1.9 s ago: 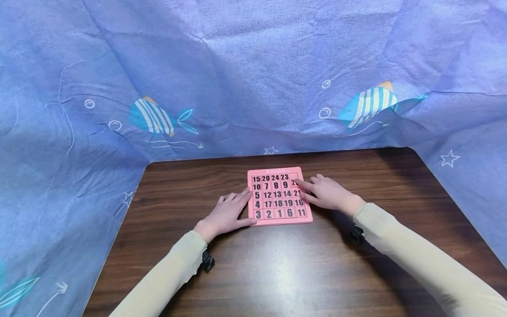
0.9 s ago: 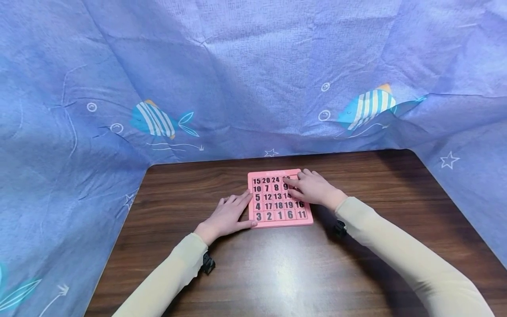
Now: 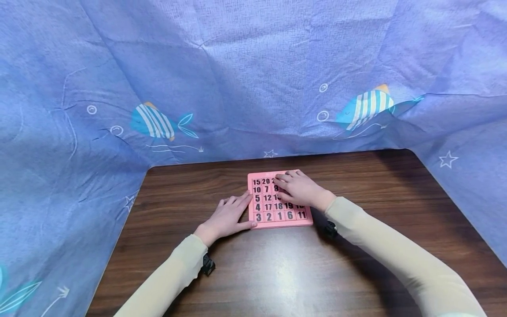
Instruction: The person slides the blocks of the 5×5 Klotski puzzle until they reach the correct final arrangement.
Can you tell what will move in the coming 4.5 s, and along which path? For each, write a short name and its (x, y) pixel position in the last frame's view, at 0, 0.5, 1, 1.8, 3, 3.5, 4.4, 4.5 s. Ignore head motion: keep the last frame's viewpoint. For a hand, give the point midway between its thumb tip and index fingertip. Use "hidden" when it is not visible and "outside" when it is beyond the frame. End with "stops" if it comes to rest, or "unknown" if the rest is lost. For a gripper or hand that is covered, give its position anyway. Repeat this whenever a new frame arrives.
right hand: (276, 188) (278, 189) (279, 188) (272, 189) (257, 191) (269, 189) (260, 190) (260, 189)

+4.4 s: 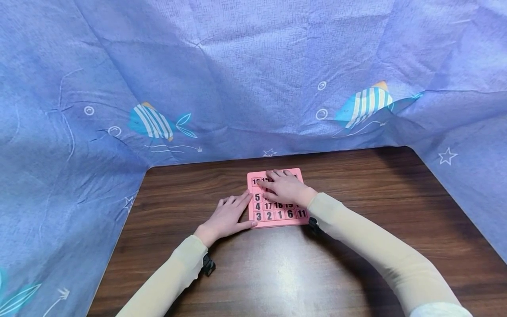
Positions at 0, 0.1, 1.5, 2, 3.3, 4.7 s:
pink tile number 4: (258, 207) (258, 207) (258, 207) (257, 204) (257, 197) (257, 197)
pink tile number 3: (259, 217) (259, 217) (259, 217) (259, 217) (258, 210) (258, 206)
right hand: (260, 189) (260, 188) (261, 205) (264, 214) (264, 218) (275, 226)

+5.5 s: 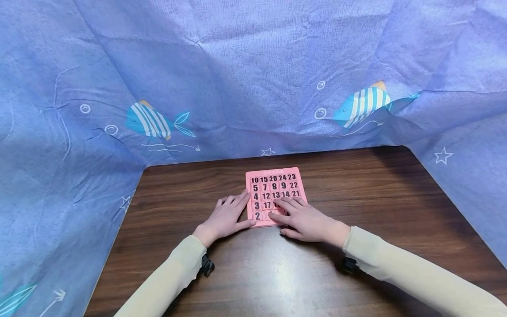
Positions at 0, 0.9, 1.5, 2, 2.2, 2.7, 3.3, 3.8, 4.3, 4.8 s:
right hand: (276, 225) (288, 225) (301, 223) (298, 212) (300, 214) (300, 212) (300, 207) (298, 200) (298, 198) (297, 193)

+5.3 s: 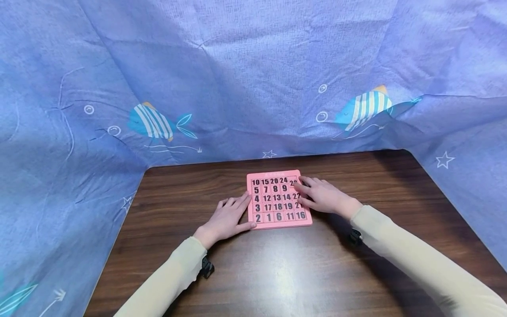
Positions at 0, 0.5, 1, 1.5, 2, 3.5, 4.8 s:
right hand: (297, 193) (293, 192) (287, 191) (292, 189) (278, 189) (273, 188) (260, 195)

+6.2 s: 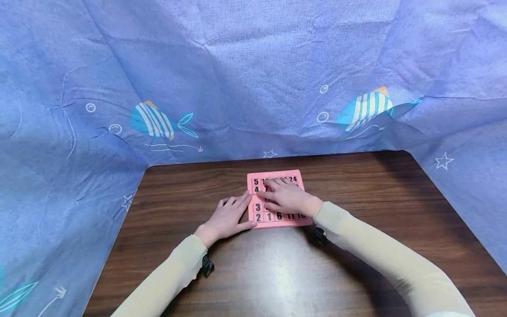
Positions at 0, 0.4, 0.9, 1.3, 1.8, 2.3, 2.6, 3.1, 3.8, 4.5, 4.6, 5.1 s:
pink tile number 6: (280, 216) (280, 216) (280, 216) hidden hidden hidden hidden (279, 216) (272, 217) stops
pink tile number 11: (291, 216) hidden hidden hidden hidden hidden hidden hidden hidden (281, 216) stops
right hand: (260, 201) (263, 214) (262, 207) (266, 223) (265, 213) (272, 225) (264, 227) (283, 226) (281, 226) (286, 226) (287, 225) (305, 223)

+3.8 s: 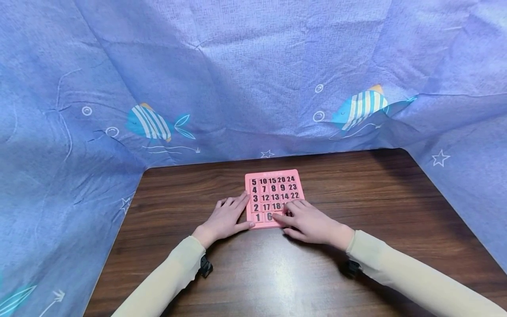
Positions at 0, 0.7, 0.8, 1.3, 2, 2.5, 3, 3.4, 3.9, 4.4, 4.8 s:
pink tile number 21: (296, 204) (296, 204) (296, 204) (296, 204) (296, 205) (298, 213) stops
right hand: (278, 226) (284, 225) (285, 225) (303, 223) (298, 212) (299, 218) (299, 208) (299, 209) (295, 196) (297, 198) (294, 186)

